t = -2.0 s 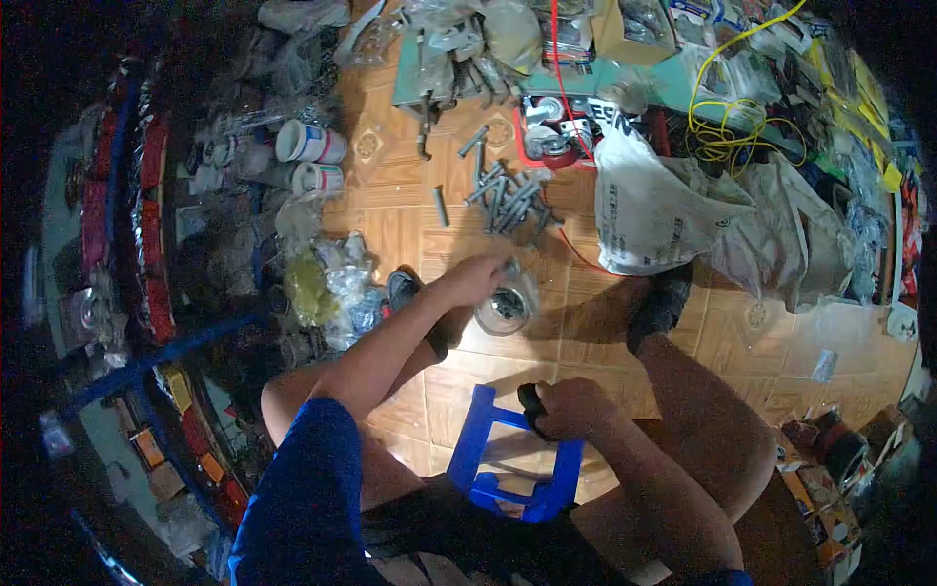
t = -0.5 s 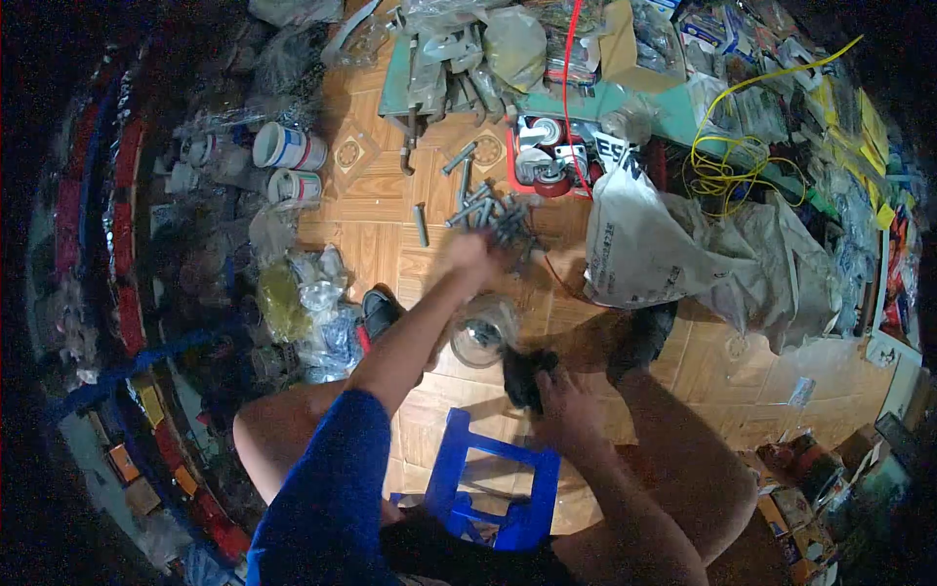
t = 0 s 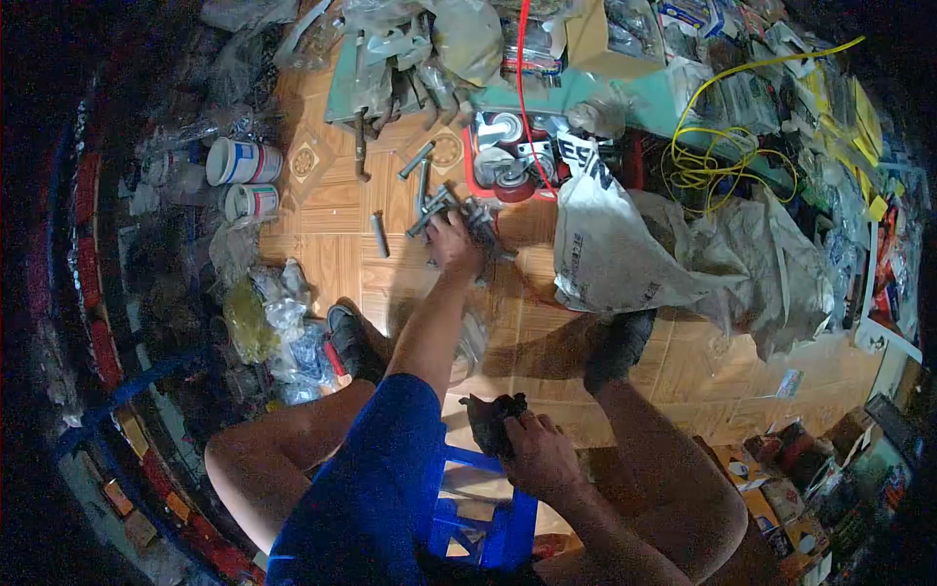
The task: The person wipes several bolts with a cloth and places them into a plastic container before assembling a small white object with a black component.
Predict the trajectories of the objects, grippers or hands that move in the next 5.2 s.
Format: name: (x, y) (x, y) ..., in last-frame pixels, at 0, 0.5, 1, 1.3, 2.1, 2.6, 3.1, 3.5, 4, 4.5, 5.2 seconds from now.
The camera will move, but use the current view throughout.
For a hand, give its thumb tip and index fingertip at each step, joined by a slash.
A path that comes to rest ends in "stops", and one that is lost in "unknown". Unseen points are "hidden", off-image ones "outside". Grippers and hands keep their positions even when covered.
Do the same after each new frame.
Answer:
black cloth: (490, 420) (482, 433) (470, 447) (471, 471) (466, 464) (474, 460) (478, 451) (477, 452) (457, 468) (461, 470) (467, 464)
handful of steel bolts: (455, 220) (454, 222) (422, 262) (447, 351) (453, 363) hidden hidden hidden hidden hidden hidden
handful of steel bolts: hidden hidden (451, 269) (451, 269) (451, 269) (450, 258) (452, 248) (455, 254) (418, 356) (430, 380) (448, 376)
left hand: (467, 230)/(453, 217) (465, 236)/(455, 217) (438, 278)/(414, 250) (456, 360)/(436, 339) (441, 363)/(440, 350) (508, 269)/(470, 210) (464, 264)/(459, 235) (463, 265)/(461, 249) (425, 351)/(416, 344) (437, 373)/(430, 366) (444, 366)/(441, 362)
right hand: (509, 456)/(514, 427) (501, 464)/(503, 428) (491, 466)/(495, 441) (485, 481)/(488, 457) (483, 478)/(485, 455) (483, 476)/(489, 454) (488, 475)/(491, 447) (485, 482)/(489, 452) (474, 482)/(475, 456) (483, 483)/(481, 462) (482, 477)/(484, 452)

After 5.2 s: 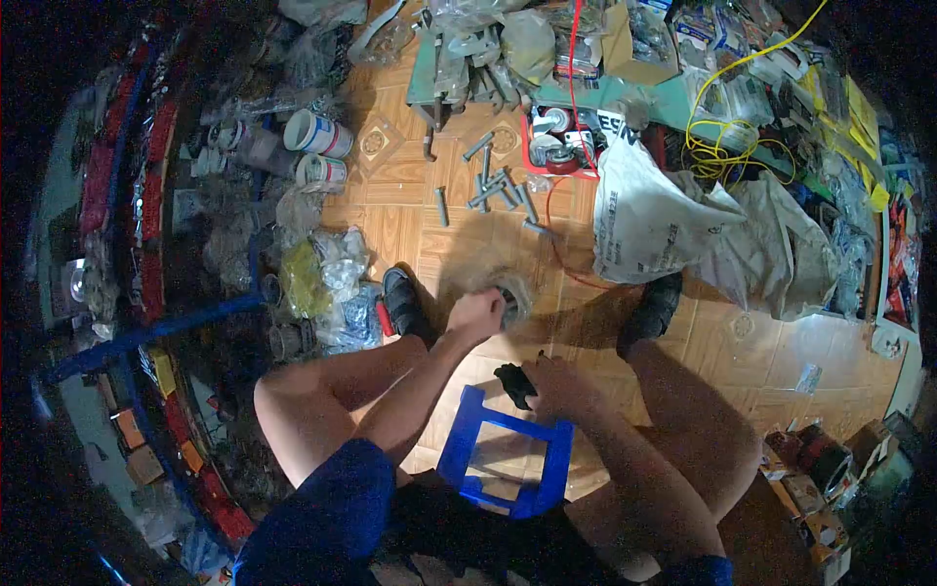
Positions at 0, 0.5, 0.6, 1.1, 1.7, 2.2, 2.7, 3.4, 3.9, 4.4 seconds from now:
black cloth: (515, 385) (503, 377) (511, 361) (516, 362) (492, 385) (500, 393) (501, 394) (500, 396) (509, 387) (516, 374)
handful of steel bolts: (499, 190) (499, 190) (504, 187) (505, 203) (492, 299) (508, 310) (499, 307) (504, 306) hidden hidden
steel bolt: (486, 163) (486, 163) (486, 163) (486, 163) (486, 163) (486, 163) (486, 163) (486, 163) (486, 163) (479, 241)
left hand: (499, 304)/(496, 301) (525, 194)/(486, 163) (527, 199)/(491, 168) (533, 210)/(509, 183) (483, 315)/(488, 286) (503, 316)/(502, 297) (493, 323)/(484, 299) (497, 330)/(498, 326) (491, 255)/(489, 247) (480, 254)/(476, 243)
right hand: (529, 398)/(532, 374) (524, 396)/(522, 379) (519, 377)/(515, 359) (530, 391)/(532, 367) (508, 400)/(512, 378) (517, 407)/(518, 385) (517, 409)/(518, 386) (513, 407)/(514, 385) (522, 403)/(522, 381) (522, 389)/(531, 375)

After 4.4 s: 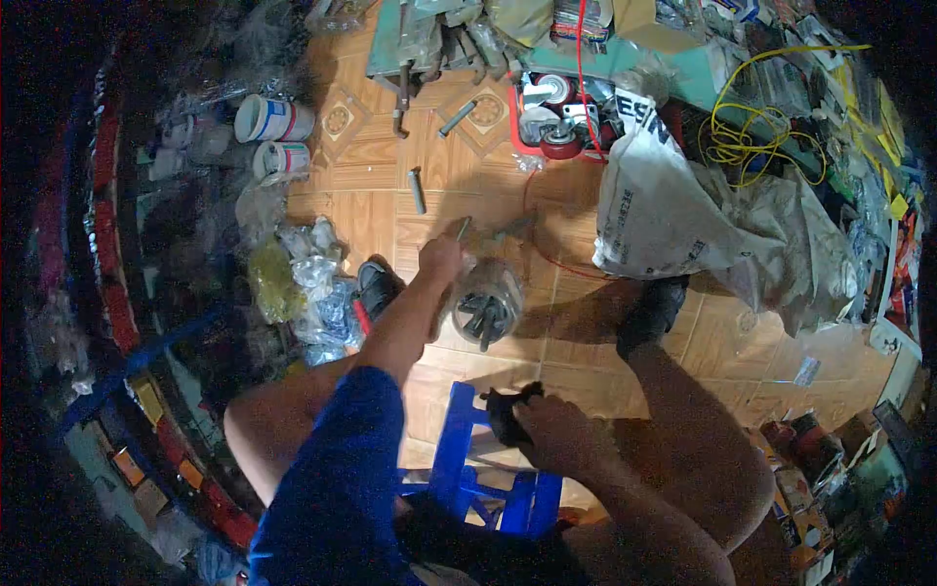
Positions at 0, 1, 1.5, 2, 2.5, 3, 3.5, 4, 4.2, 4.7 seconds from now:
black cloth: (508, 416) (495, 415) (503, 384) (506, 396) (500, 416) (496, 410) (511, 405) (498, 415) (503, 407) (536, 365)
steel bolt: (461, 233) (486, 305) hidden hidden hidden hidden hidden hidden hidden hidden
steel bolt: (417, 190) (417, 190) (417, 190) (424, 216) (481, 318) hidden hidden hidden hidden hidden
steel bolt: (514, 227) (514, 227) (514, 227) (514, 227) (514, 227) (514, 227) (503, 237) (475, 314) (482, 309) hidden
left hand: (463, 248)/(458, 235) (505, 329)/(503, 318) (449, 230)/(442, 224) (436, 231)/(424, 233) (476, 333)/(470, 330) (502, 299)/(492, 298) (492, 246)/(487, 237) (468, 328)/(458, 315) (478, 314)/(466, 301) (469, 140)/(464, 126)
right hand: (515, 435)/(525, 416) (500, 430)/(509, 404) (514, 415)/(521, 383) (517, 431)/(524, 402) (512, 438)/(518, 410) (511, 434)/(514, 404) (518, 435)/(527, 403) (509, 435)/(512, 405) (512, 432)/(517, 404) (541, 401)/(548, 376)

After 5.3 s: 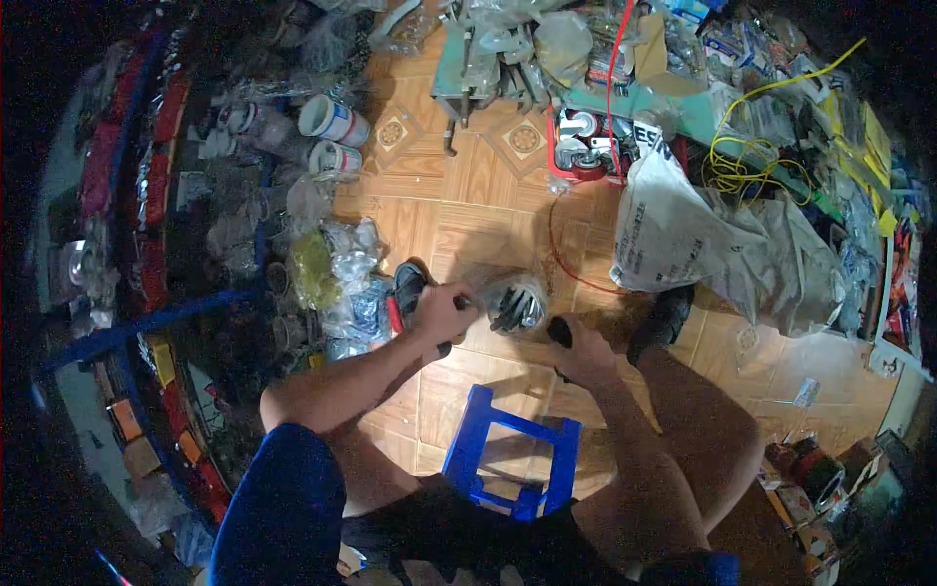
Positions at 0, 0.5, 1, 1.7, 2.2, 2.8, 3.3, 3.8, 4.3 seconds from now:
black cloth: (559, 334) (570, 355) (529, 357) (528, 354) (415, 395) (509, 486) (512, 470) (514, 464) (496, 452)
clear plastic jar: (514, 302) (516, 302) (508, 298) (350, 182) (345, 193) stops
left hand: (475, 308)/(472, 299) (503, 309)/(486, 286) (489, 308)/(491, 280) (350, 198)/(346, 200) (387, 390)/(440, 337) (481, 508)/(498, 479) (503, 486)/(503, 446) (480, 476)/(484, 445) (468, 467)/(464, 442)
right hand: (548, 346)/(564, 322) (553, 348)/(568, 330) (517, 321)/(529, 299) (518, 332)/(522, 322) (448, 395)/(401, 357) (545, 478)/(553, 443) (545, 467)/(534, 444) (553, 460)/(568, 436) (521, 454)/(523, 428)

